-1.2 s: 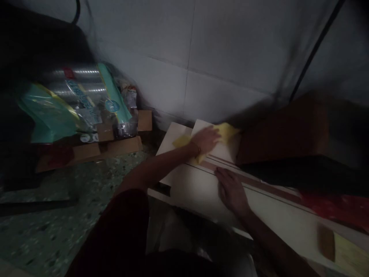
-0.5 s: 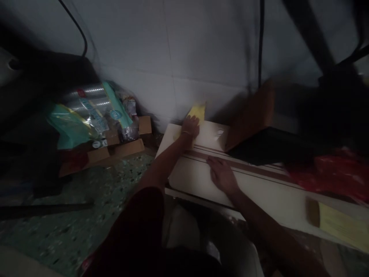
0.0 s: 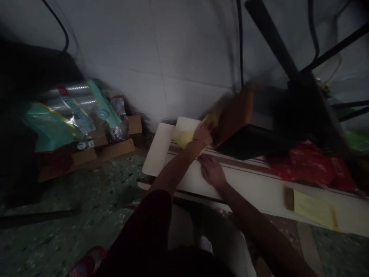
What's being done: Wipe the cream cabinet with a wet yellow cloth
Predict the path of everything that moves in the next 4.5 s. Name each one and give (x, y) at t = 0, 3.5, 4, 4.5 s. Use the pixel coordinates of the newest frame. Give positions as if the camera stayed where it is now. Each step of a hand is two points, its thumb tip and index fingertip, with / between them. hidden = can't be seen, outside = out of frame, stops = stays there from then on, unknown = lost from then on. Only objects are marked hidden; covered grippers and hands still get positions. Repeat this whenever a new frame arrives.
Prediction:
yellow cleaning cloth: (199, 131) hidden hidden (170, 136)
right hand: (204, 166)/(197, 160) (190, 159)/(186, 151) (189, 159)/(184, 150) (189, 158)/(183, 150)

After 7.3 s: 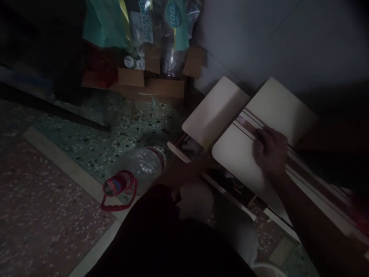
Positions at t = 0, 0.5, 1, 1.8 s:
yellow cleaning cloth: hidden hidden (185, 128) (218, 96)

